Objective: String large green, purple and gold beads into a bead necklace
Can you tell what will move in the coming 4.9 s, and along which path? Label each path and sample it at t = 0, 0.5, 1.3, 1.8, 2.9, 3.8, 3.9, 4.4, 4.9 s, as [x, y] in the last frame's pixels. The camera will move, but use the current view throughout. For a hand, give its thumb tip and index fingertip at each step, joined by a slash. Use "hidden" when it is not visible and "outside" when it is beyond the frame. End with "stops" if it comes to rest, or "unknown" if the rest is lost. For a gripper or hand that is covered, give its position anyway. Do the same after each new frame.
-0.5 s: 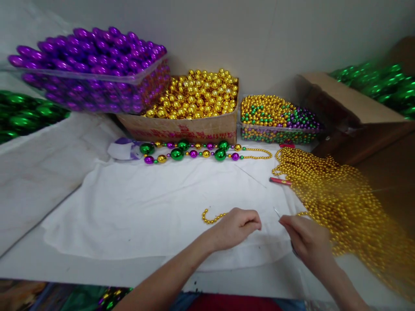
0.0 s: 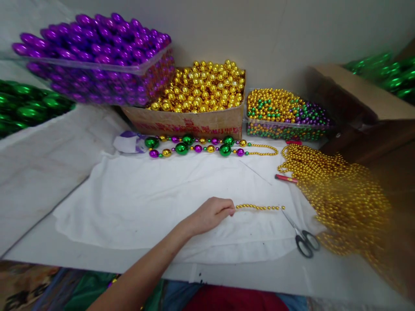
black-handled scissors: [301, 235] [301, 235] [301, 235] [301, 235] [299, 229] [270, 273] [241, 310] outside [236, 282]
short gold bead strand: [258, 207] [258, 205] [275, 203] [266, 202] stops
left hand: [234, 214]/[231, 223] [237, 213]/[237, 222] [247, 212]/[250, 216] [228, 213]/[233, 216] [214, 217]/[214, 213] [212, 223]/[211, 226] [211, 225]/[212, 226] [210, 230]/[210, 231] [210, 225]/[210, 227]

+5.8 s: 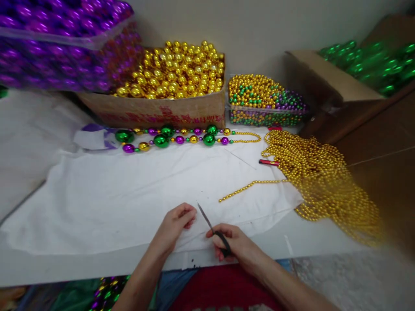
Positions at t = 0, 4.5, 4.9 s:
black-handled scissors: [215, 233] [288, 217] [288, 217]
long gold bead strand: hidden [289, 200] [275, 198]
left hand: [198, 211]/[195, 215] [218, 225]/[214, 235] [237, 210]/[234, 216]
right hand: [213, 239]/[210, 238] [268, 200]/[266, 206] [232, 267]/[223, 241]

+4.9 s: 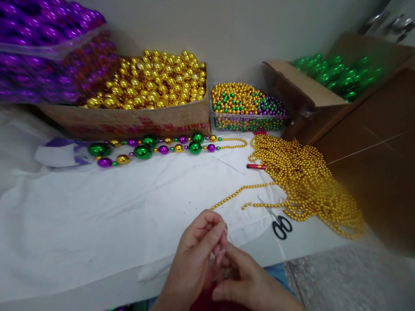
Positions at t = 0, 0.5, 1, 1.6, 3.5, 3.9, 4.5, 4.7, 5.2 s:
long gold bead strand: [263, 205] [263, 205] [278, 205] [266, 205] stops
left hand: [222, 224]/[220, 230] [243, 228]/[248, 230] [272, 213]/[272, 216] [192, 220]/[196, 224] unknown

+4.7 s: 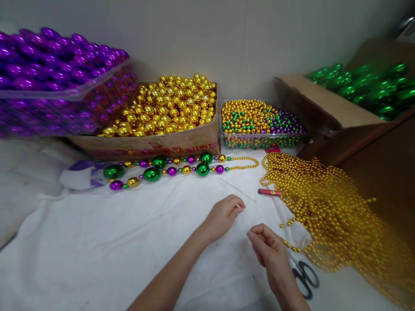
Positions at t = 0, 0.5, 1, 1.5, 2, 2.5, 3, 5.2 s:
long thin needle: [241, 192] [238, 188] [207, 285] [213, 299] [212, 301] [215, 301] [215, 304] hidden
left hand: [242, 210]/[245, 212] [250, 191]/[250, 195] [218, 251]/[220, 248] [220, 272]/[219, 267] [221, 272]/[220, 269] [224, 274]/[223, 270] [225, 276]/[227, 276] [174, 254]/[176, 262]

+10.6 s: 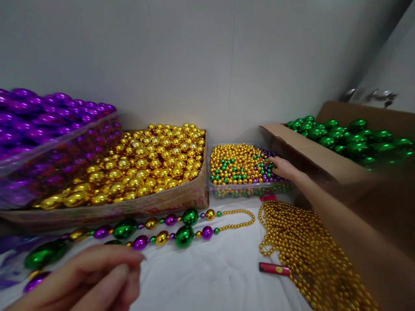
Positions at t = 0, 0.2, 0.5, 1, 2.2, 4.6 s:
small green bead: hidden [270, 161] [281, 159] [280, 168] [274, 165] hidden
right hand: [267, 167]/[267, 163] [269, 162]/[269, 159] [276, 157]/[275, 156] [275, 165]/[275, 164] [273, 166]/[270, 169] [270, 169]/[271, 165]

